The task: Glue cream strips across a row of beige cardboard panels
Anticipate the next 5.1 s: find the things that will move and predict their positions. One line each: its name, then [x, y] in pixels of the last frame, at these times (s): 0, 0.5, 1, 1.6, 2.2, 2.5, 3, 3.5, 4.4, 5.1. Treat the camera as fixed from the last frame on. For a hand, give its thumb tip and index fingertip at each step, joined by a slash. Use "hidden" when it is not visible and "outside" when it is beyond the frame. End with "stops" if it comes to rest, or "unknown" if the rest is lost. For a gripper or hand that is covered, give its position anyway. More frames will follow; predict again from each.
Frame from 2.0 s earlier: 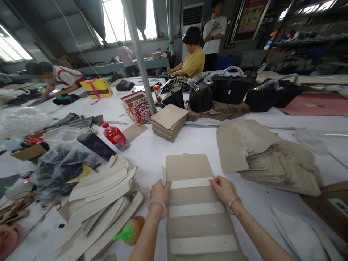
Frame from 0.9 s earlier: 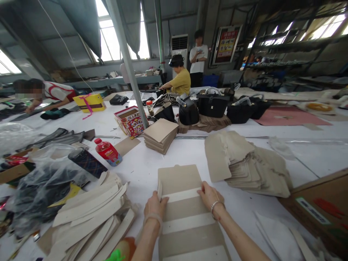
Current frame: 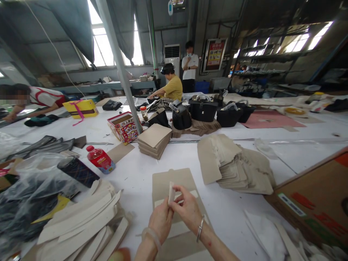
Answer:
cream strip: hidden [174, 207] [174, 187] [172, 182] stops
bunch of cream strips: [171, 194] [168, 204] [155, 184] [152, 178] stops
left hand: [172, 204]/[174, 205] [173, 211]/[172, 213] [159, 192]/[158, 196] [155, 186]/[154, 189] [155, 183]/[154, 189] stops
right hand: [172, 203]/[172, 190] [177, 205]/[181, 207] [190, 180]/[194, 184] [189, 178]/[192, 181] stops

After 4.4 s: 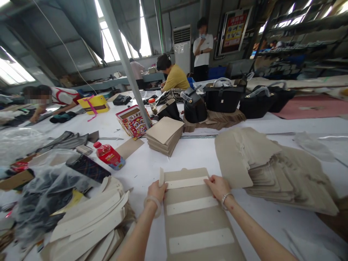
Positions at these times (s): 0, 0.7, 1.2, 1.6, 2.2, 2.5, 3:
bunch of cream strips: [162, 178] [161, 178] [163, 177] [162, 178] [161, 178] [162, 178] [176, 182]
left hand: [166, 184]/[165, 188] [166, 183]/[164, 187] [166, 183]/[163, 186] [166, 182]/[164, 187] [166, 182]/[163, 187] [166, 183]/[164, 186] [169, 190]/[173, 189]
right hand: [206, 179]/[210, 186] [206, 179]/[209, 185] [206, 179]/[209, 186] [206, 179]/[209, 185] [206, 180]/[208, 184] [207, 180]/[209, 182] [207, 188]/[201, 185]

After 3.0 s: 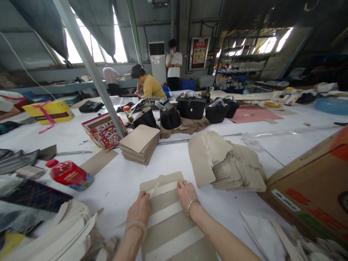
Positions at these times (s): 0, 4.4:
cream strip: [163, 188] [166, 196]
right hand: [182, 192]/[177, 190] outside

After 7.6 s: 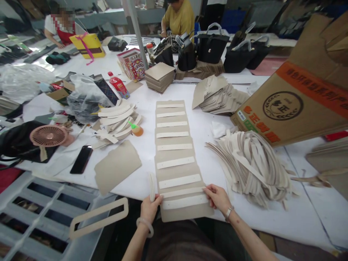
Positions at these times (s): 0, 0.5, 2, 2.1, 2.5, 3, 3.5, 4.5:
bunch of cream strips: [152, 188] [153, 188] [153, 189] [152, 188] [154, 189] [154, 188] [160, 188] [176, 193]
right hand: [204, 188]/[208, 194] [203, 187]/[207, 193] [203, 186]/[206, 193] [203, 186]/[206, 193] [205, 185]/[207, 192] [205, 185]/[206, 192] [201, 187]/[200, 187] [179, 189]/[181, 180]

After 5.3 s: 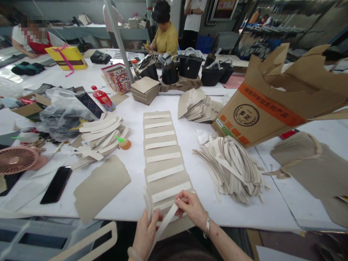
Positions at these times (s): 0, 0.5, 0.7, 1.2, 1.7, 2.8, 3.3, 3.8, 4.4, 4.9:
bunch of cream strips: [148, 206] [149, 195] [131, 194] [141, 186] [142, 184] [143, 184] [143, 184] [147, 181] [141, 181] [141, 186]
narrow cream strip: [167, 219] [161, 223] [168, 217] [169, 185] [169, 181] [168, 181] [169, 182] [166, 176] stops
left hand: [158, 210]/[160, 214] [164, 202]/[163, 210] [149, 194]/[146, 200] [152, 191]/[150, 197] [150, 189]/[150, 194] [151, 187]/[150, 194] [151, 187]/[148, 190] [148, 186]/[153, 189] [148, 185]/[155, 193] [132, 173]/[137, 171]
right hand: [175, 201]/[176, 203] [165, 204]/[163, 207] [169, 219]/[171, 221] [186, 180]/[189, 181] [186, 175]/[189, 179] [186, 175]/[188, 178] [186, 175]/[189, 175] [165, 178]/[166, 179] [146, 178]/[146, 185] [149, 204]/[148, 209]

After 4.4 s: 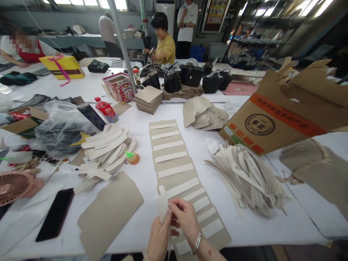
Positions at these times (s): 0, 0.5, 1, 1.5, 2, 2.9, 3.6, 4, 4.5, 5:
bunch of cream strips: [163, 205] [162, 211] [185, 240] [174, 201] [175, 201] [152, 181] stops
narrow cream strip: hidden hidden hidden [184, 210] [184, 206] [177, 183] [178, 180] stops
left hand: [173, 211]/[179, 218] [152, 197]/[155, 191] [198, 252]/[197, 246] [187, 216]/[184, 212] [185, 217]/[184, 217] [162, 188]/[159, 193] [160, 186]/[160, 193] stops
right hand: [169, 202]/[169, 209] [175, 233]/[176, 240] [187, 247]/[182, 247] [192, 209]/[186, 205] [192, 203]/[190, 207] [193, 173]/[195, 177] [193, 171]/[196, 176] stops

